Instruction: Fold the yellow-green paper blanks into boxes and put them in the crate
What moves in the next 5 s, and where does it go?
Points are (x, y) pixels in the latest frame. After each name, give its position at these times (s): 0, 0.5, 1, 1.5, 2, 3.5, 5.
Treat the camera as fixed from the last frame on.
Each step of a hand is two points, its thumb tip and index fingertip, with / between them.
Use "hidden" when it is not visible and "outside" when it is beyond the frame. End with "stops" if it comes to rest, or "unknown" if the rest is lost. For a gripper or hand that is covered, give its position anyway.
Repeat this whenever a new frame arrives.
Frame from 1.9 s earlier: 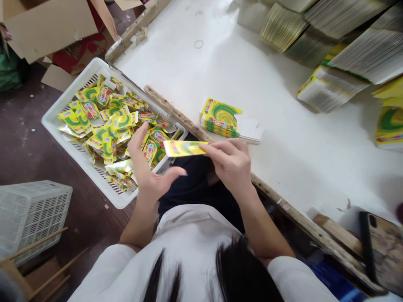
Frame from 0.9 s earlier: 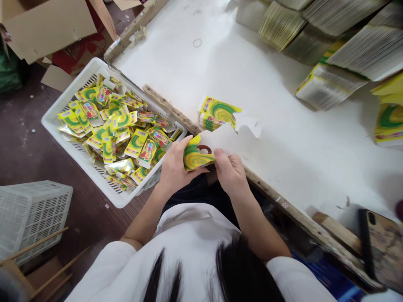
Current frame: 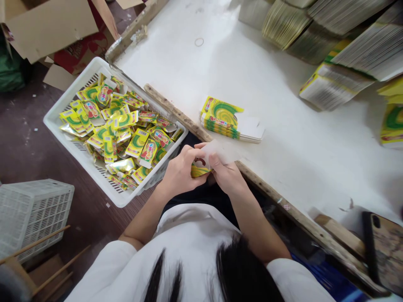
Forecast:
yellow-green paper box blank: (203, 164) (201, 163) (202, 163) (205, 160) (204, 161) (200, 161) (193, 163)
left hand: (206, 172)/(204, 156) (205, 172)/(198, 152) (208, 173)/(199, 149) (207, 172)/(205, 146) (204, 171)/(204, 148) (198, 171)/(200, 150) (197, 169)/(192, 148)
right hand: (209, 153)/(197, 148) (203, 153)/(196, 150) (200, 154)/(198, 150) (215, 147)/(206, 146) (208, 151)/(205, 147) (204, 161)/(199, 154) (197, 165)/(186, 146)

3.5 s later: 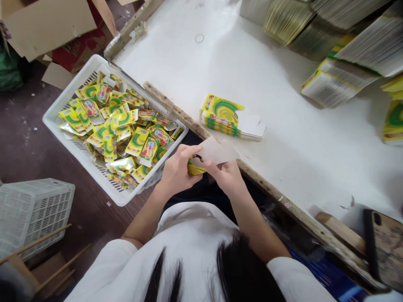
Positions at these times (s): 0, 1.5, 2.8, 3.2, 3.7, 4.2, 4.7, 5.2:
yellow-green paper box blank: (200, 159) (193, 161) (198, 151) (198, 151) (199, 153) (198, 154) (177, 145) hidden
left hand: (199, 169)/(200, 148) (197, 167)/(192, 146) (199, 164)/(189, 147) (201, 165)/(190, 148) (199, 164)/(193, 148) (196, 166)/(194, 147) (179, 154)/(168, 136) (176, 148)/(171, 136)
right hand: (204, 159)/(199, 152) (198, 164)/(186, 144) (205, 156)/(199, 146) (203, 157)/(196, 150) (203, 158)/(195, 151) (204, 164)/(194, 157) (206, 147)/(209, 121) (228, 129)/(228, 119)

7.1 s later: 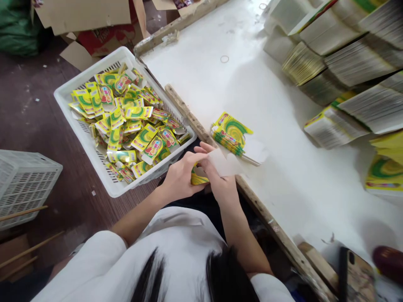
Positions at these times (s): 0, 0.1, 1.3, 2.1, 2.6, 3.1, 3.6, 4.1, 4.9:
yellow-green paper box blank: (205, 170) (201, 168) (162, 140) hidden hidden hidden hidden hidden hidden
yellow-green paper box blank: (236, 133) (236, 133) (236, 132) (186, 155) (189, 158) (204, 156) (209, 163) (210, 171) (202, 166)
left hand: (205, 180)/(206, 157) (201, 177)/(203, 160) (169, 153)/(161, 131) (183, 148)/(193, 148) (204, 171)/(190, 155) unknown
right hand: (201, 160)/(199, 144) (199, 164)/(199, 143) (229, 149)/(236, 133) (188, 176)/(199, 170) (189, 177)/(196, 166) (220, 164)/(205, 154) (213, 162)/(211, 142) (208, 177)/(217, 142) (195, 178)/(188, 172)

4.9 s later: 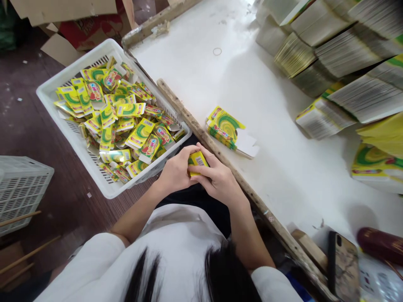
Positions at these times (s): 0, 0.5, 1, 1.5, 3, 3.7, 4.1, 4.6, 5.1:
yellow-green paper box blank: (198, 163) (203, 161) (201, 161) (199, 161) (200, 162) (201, 159) (202, 158) stops
right hand: (191, 175)/(184, 170) (197, 171)/(200, 147) (199, 169)/(192, 166) (197, 168)/(191, 165) (196, 169)/(192, 165) (201, 165)/(197, 162) (198, 167)/(196, 158) (194, 169)/(198, 153) (197, 168)/(211, 141)

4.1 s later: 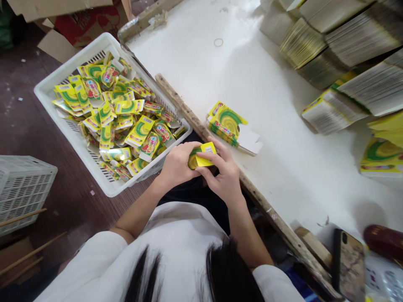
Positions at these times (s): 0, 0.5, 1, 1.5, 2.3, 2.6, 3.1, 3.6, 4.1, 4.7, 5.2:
left hand: (205, 166)/(202, 147) (206, 166)/(205, 143) (210, 168)/(207, 144) (209, 167)/(206, 143) (209, 168)/(210, 144) (210, 168)/(210, 144) (207, 167)/(210, 147) (205, 169)/(209, 148) stops
right hand: (198, 165)/(196, 156) (194, 167)/(198, 151) (197, 166)/(212, 138) (199, 166)/(210, 139) (205, 163)/(205, 152) (205, 163)/(206, 152) (203, 163)/(204, 156) (203, 164)/(204, 158) (203, 164)/(205, 158) (203, 164)/(204, 158) (201, 171)/(202, 162)

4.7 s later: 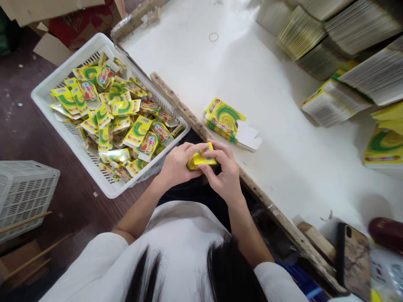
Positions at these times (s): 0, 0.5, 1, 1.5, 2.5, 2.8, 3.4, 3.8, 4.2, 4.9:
yellow-green paper box blank: (201, 157) (200, 160) (201, 164) (198, 167) hidden hidden hidden hidden hidden hidden
yellow-green paper box blank: (229, 117) (229, 117) (229, 117) (229, 117) (238, 119) (166, 139) (175, 144) (196, 147) (200, 156) (198, 159)
left hand: (203, 168)/(207, 147) (201, 170)/(205, 149) (200, 173)/(205, 153) (198, 174)/(202, 152) (206, 166)/(202, 140) (163, 131)/(181, 133) (179, 142)/(173, 145) (169, 169)/(155, 116) (200, 169)/(196, 144) (197, 171)/(193, 154)
right hand: (201, 163)/(202, 157) (200, 170)/(200, 160) (201, 174)/(198, 165) (203, 177)/(197, 170) (229, 135)/(241, 131) (179, 169)/(184, 163) (181, 162)/(183, 162) (206, 155)/(197, 156) (210, 151)/(211, 130) (198, 155)/(189, 138)

